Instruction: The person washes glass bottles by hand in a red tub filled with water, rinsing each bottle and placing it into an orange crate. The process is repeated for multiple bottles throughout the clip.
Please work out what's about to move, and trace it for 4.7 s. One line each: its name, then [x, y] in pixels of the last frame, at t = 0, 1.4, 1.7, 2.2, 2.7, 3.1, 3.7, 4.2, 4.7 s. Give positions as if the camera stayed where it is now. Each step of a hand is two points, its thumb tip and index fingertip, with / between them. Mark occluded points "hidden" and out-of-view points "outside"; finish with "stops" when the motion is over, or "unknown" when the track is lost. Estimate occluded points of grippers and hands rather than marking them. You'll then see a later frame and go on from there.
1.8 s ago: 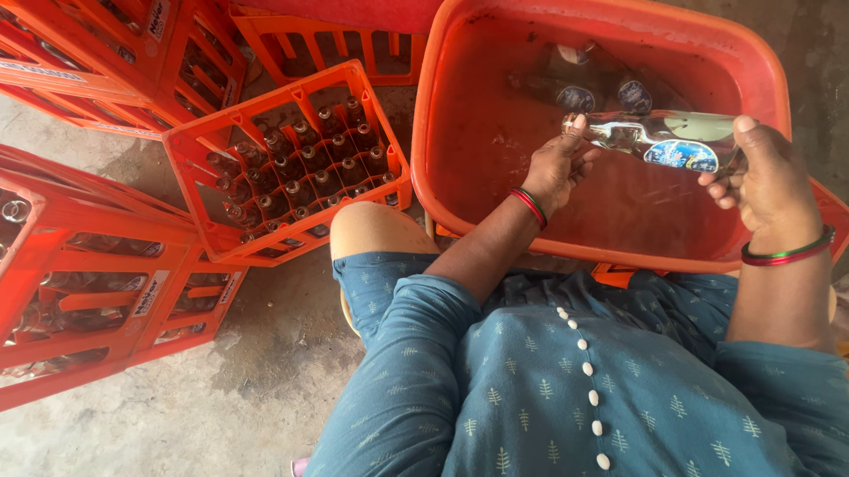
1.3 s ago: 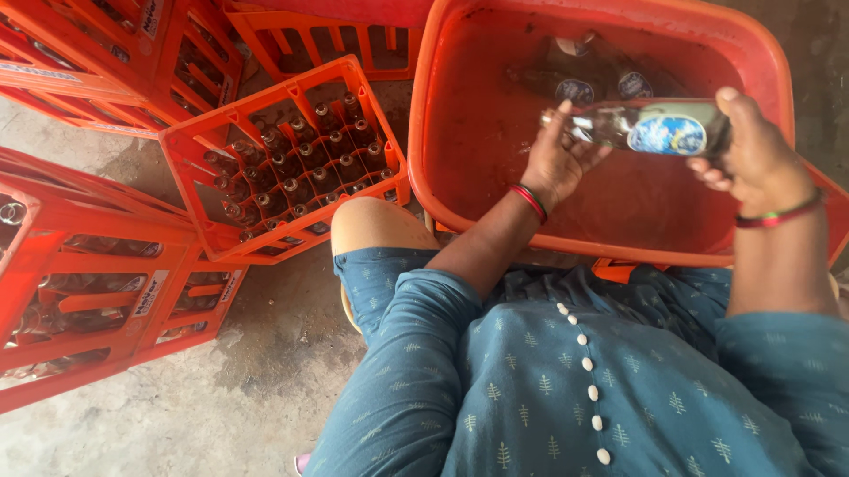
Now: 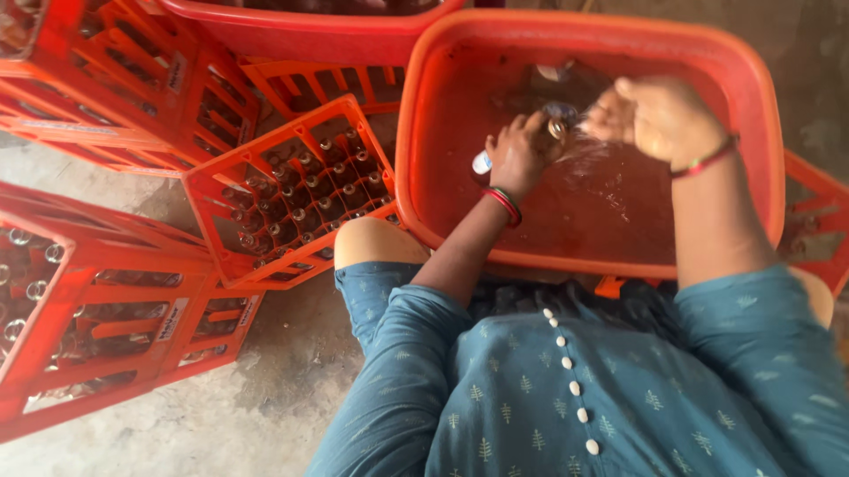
clear glass bottle with blue label: [515, 150] [552, 145] [588, 144] [604, 138] [629, 128] [581, 159] [583, 171] [592, 171] [611, 161]
left hand: [564, 147]/[547, 118] [555, 114]/[549, 102] [515, 96]/[548, 105] [513, 101]/[553, 131] [545, 102]/[550, 99] [546, 107]/[520, 116] [524, 142]/[533, 154] [529, 144]/[537, 158] [533, 145]/[553, 165]
right hand: [630, 87]/[621, 101] [620, 126]/[606, 127] [634, 148]/[608, 136] [653, 117]/[647, 115] [692, 104]/[658, 118] [631, 154]/[597, 159] [633, 154]/[603, 164] [647, 144]/[626, 166] [648, 137]/[649, 147]

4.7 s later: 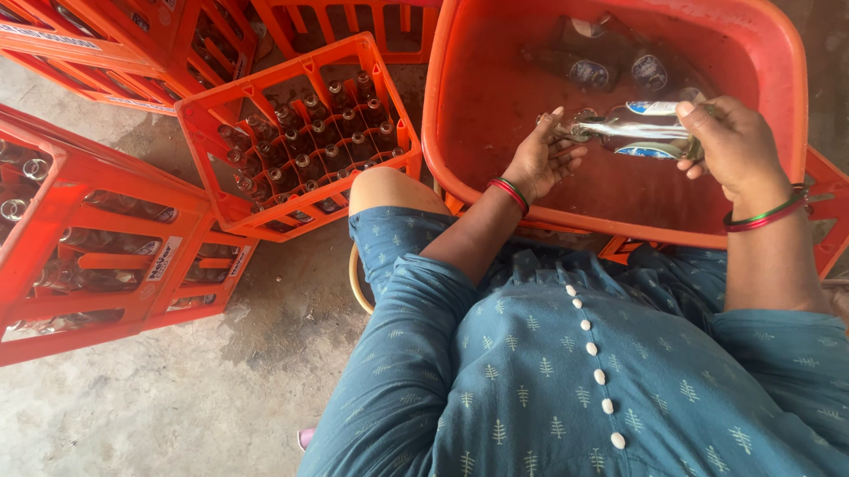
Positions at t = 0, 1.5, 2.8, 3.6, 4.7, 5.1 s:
clear glass bottle with blue label: [639, 130] outside hidden hidden hidden hidden
glass bottle with pink neck wrapper: [578, 70] [578, 70] [578, 70] [613, 128] [519, 145] [485, 152]
left hand: [558, 108]/[575, 131] [848, 209]/outside [489, 92]/[489, 77] [597, 116]/[602, 79] [552, 119]/[542, 115] [451, 126]/[474, 124]
right hand: [686, 104]/[682, 117] outside [752, 291]/[764, 286] [655, 129]/[646, 120] [453, 214]/[456, 196] [513, 177]/[522, 158]

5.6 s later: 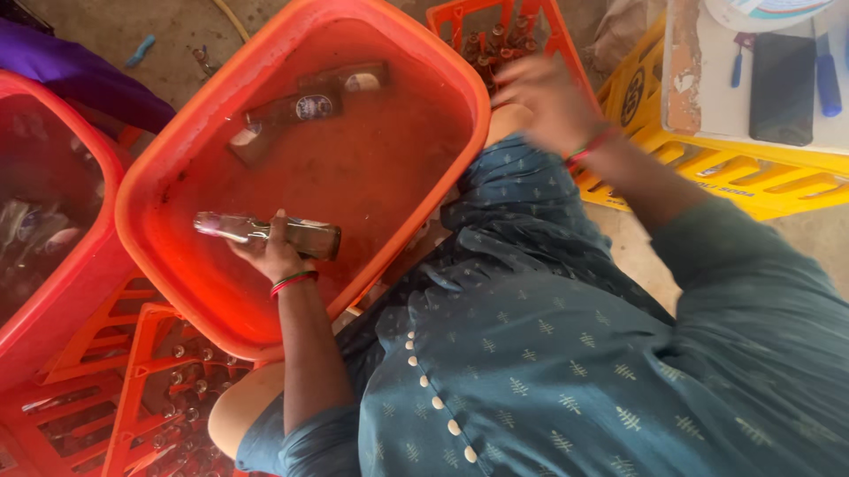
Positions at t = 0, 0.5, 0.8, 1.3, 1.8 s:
glass bottle with pink neck wrapper: [275, 235] [275, 215] [330, 178] [333, 171] [336, 168]
small blue-handled screwdriver: [738, 62] [596, 95] [481, 122] [204, 187] [240, 165]
left hand: [281, 218]/[230, 223] [306, 197]/[251, 188] [335, 186]/[286, 158] [325, 183]/[315, 154] [328, 178]/[308, 140]
right hand: [525, 111]/[505, 103] [676, 81]/[682, 78] [490, 82]/[480, 80] [296, 113]/[302, 114] [316, 103]/[319, 106]

